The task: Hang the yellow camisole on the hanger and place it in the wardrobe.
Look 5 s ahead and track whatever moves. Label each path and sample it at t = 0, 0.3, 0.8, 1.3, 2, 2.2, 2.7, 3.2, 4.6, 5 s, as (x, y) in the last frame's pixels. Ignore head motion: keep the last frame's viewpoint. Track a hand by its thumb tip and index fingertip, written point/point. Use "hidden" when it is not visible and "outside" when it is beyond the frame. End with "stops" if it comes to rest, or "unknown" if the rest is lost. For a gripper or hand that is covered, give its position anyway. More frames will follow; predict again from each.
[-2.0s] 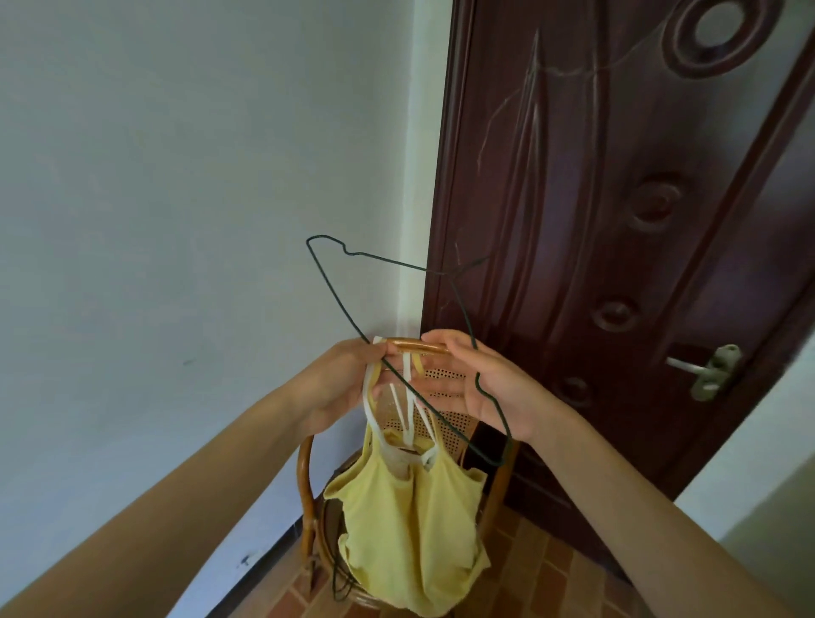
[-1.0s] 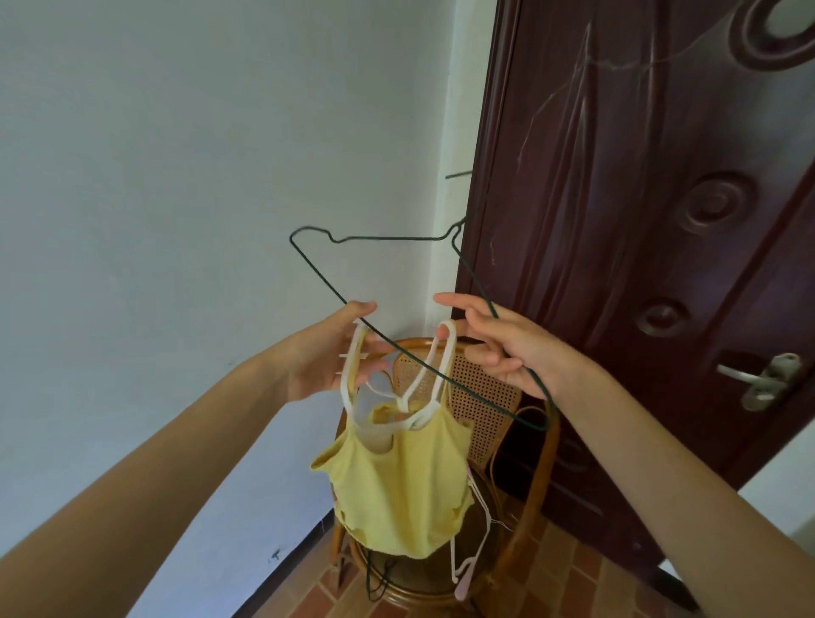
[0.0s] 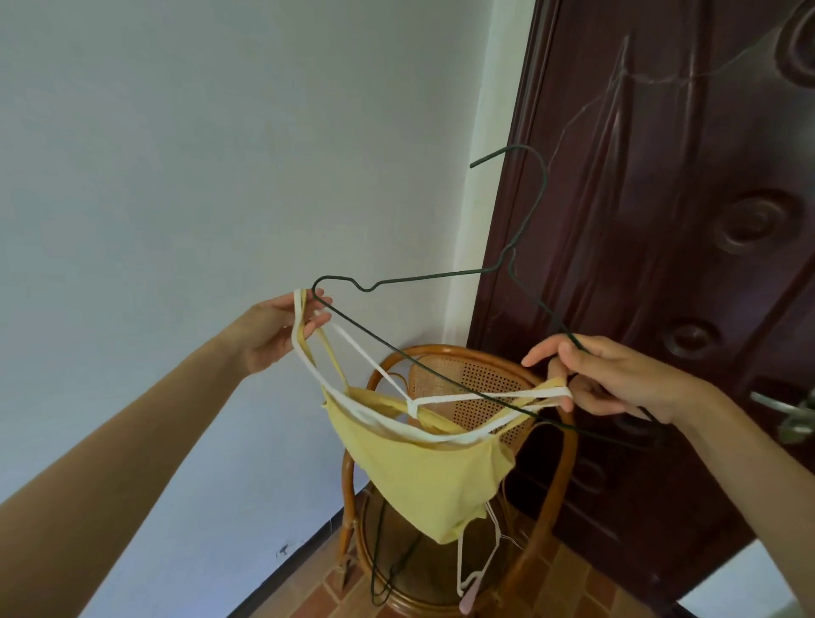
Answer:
yellow camisole with white straps: (427, 474) (403, 498) (441, 526) (445, 531) (422, 455) (416, 436) (449, 461) (452, 471) (442, 475) (558, 482)
dark green wire hanger: (490, 325) (489, 350) (486, 337) (492, 335) (422, 252) (405, 253) (427, 304) (440, 312) (481, 309) (605, 307)
left hand: (311, 321)/(326, 299) (314, 313)/(334, 290) (352, 356)/(373, 342) (392, 319)/(389, 330) (336, 264)/(333, 288) (307, 268)/(311, 291) (325, 296)/(317, 319) (348, 308)/(341, 330) (385, 286)/(374, 309) (511, 274)/(489, 292)
right hand: (552, 339)/(520, 362) (558, 359)/(529, 389) (561, 341)/(518, 362) (566, 340)/(521, 346) (600, 304)/(565, 314) (600, 314)/(574, 314) (626, 295)/(593, 288) (562, 313)/(533, 305) (571, 325)/(565, 328) (721, 332)/(720, 341)

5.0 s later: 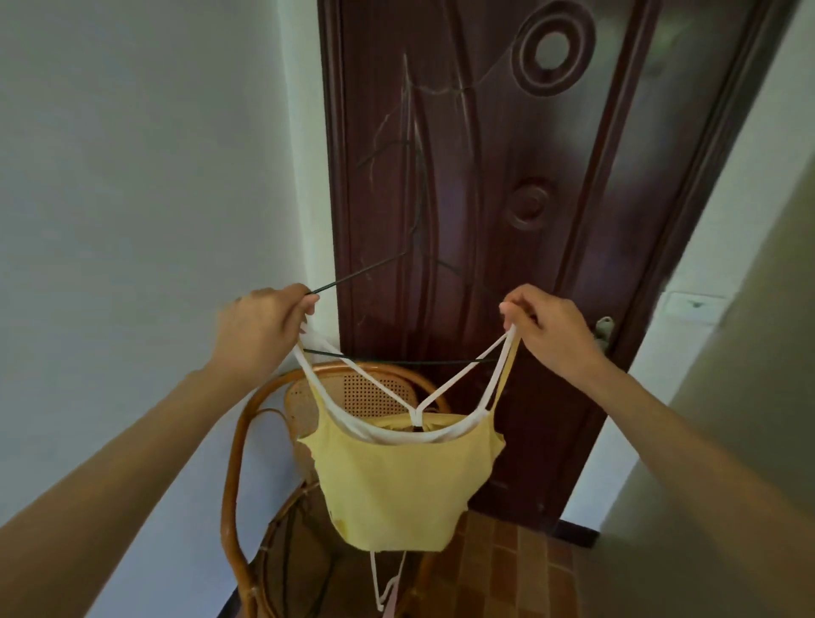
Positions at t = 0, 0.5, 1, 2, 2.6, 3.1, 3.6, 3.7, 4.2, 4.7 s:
yellow camisole with white straps: (401, 482) (452, 460) outside hidden hidden hidden hidden hidden hidden hidden
dark green wire hanger: (410, 303) (494, 289) (809, 438) hidden hidden hidden hidden hidden hidden hidden
left hand: (312, 292)/(305, 312) (396, 272)/(386, 287) (632, 352)/(610, 361) unknown
right hand: (501, 304)/(502, 312) (616, 306)/(619, 313) outside unknown

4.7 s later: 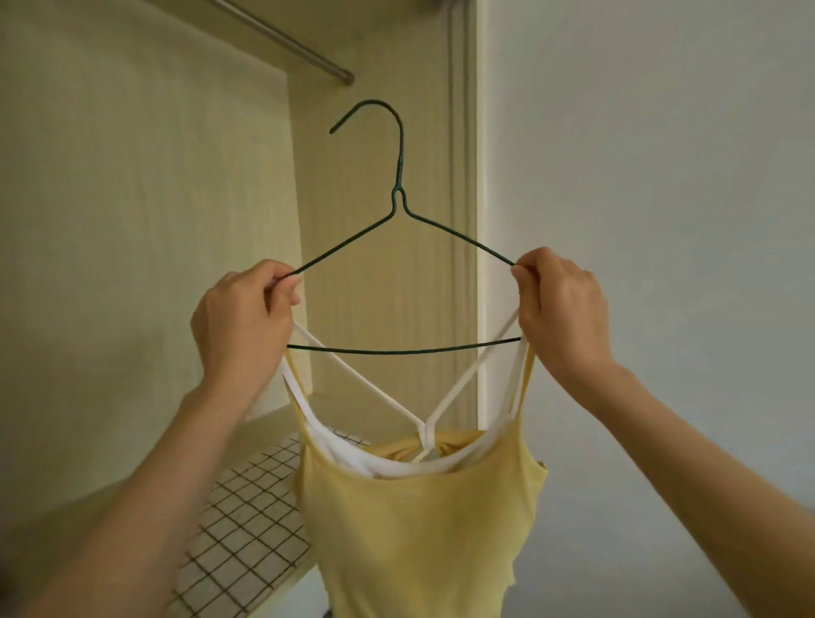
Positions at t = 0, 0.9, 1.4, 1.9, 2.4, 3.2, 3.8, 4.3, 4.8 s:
yellow camisole with white straps: (420, 535) (350, 370) (298, 329) (304, 298) (322, 255) (360, 244) (351, 248) (376, 253) (384, 259)
dark green wire hanger: (401, 274) (338, 188) (296, 164) (272, 137) (332, 121) (364, 121) (367, 136) (381, 144) (389, 147)
left hand: (284, 273)/(293, 281) (232, 151)/(229, 159) (156, 114)/(169, 129) (162, 133)/(168, 145) (345, 108)/(355, 119) (361, 127)/(366, 130) (364, 144)/(370, 149) (378, 155)/(386, 159) (391, 151)/(392, 151)
right hand: (527, 265)/(529, 276) (381, 194)/(388, 216) (365, 189)/(364, 196) (345, 129)/(358, 131) (345, 98)/(338, 106) (367, 116)/(358, 123) (371, 135)/(363, 143) (382, 142)/(377, 153) (396, 138)/(392, 139)

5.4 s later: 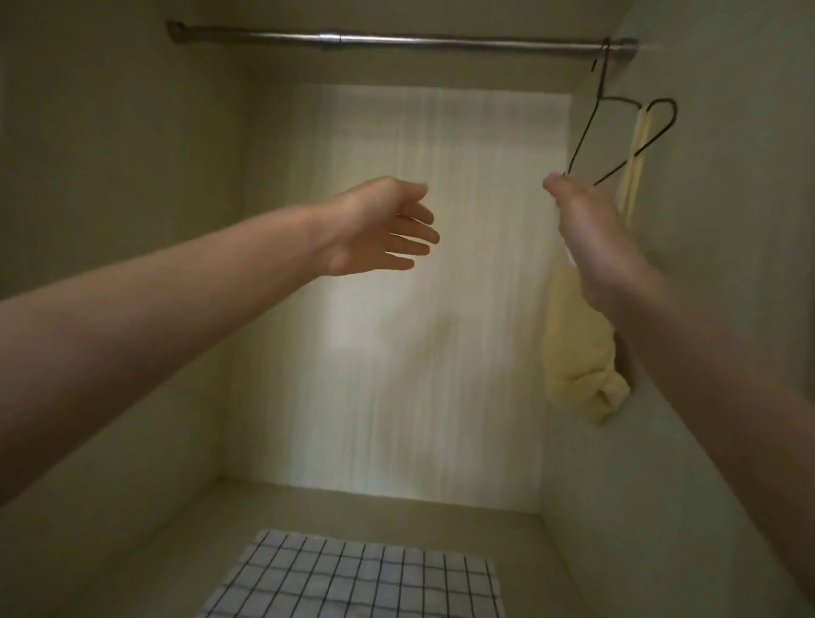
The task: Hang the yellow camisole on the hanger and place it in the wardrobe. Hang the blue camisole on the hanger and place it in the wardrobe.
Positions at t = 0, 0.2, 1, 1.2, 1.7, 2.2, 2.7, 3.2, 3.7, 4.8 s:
left hand: (422, 192)/(435, 225) (294, 214)/(328, 253) unknown
right hand: (547, 180)/(536, 185) (469, 220)/(438, 244) outside unknown

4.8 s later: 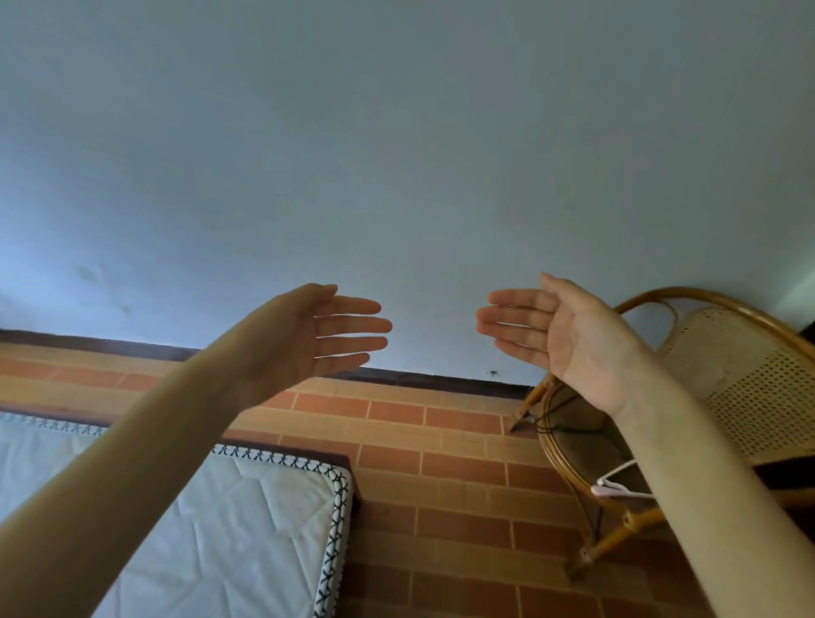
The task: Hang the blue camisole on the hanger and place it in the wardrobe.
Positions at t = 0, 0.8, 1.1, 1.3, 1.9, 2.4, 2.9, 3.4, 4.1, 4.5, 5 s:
left hand: (338, 292)/(380, 312) (333, 167)/(359, 178) (317, 158)/(341, 167) (293, 155)/(315, 163) (105, 138)/(134, 145) outside/(7, 130) outside outside outside outside outside
right hand: (537, 279)/(487, 300) (446, 163)/(426, 181) (406, 152)/(389, 166) (375, 149)/(359, 163) (191, 120)/(177, 136) (57, 107)/(46, 124) outside outside outside outside outside

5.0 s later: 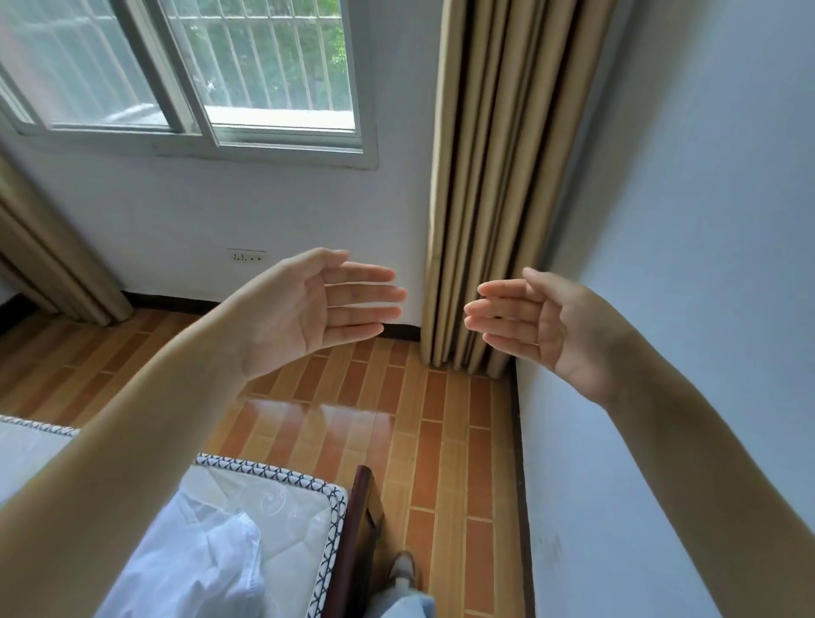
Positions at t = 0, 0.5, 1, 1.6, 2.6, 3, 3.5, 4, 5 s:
left hand: (350, 262)/(395, 284) (327, 137)/(357, 156) (264, 135)/(290, 151) (152, 137)/(188, 143) outside outside outside outside outside
right hand: (524, 275)/(478, 295) (441, 147)/(414, 162) (355, 129)/(337, 142) (230, 118)/(224, 131) outside outside outside outside outside

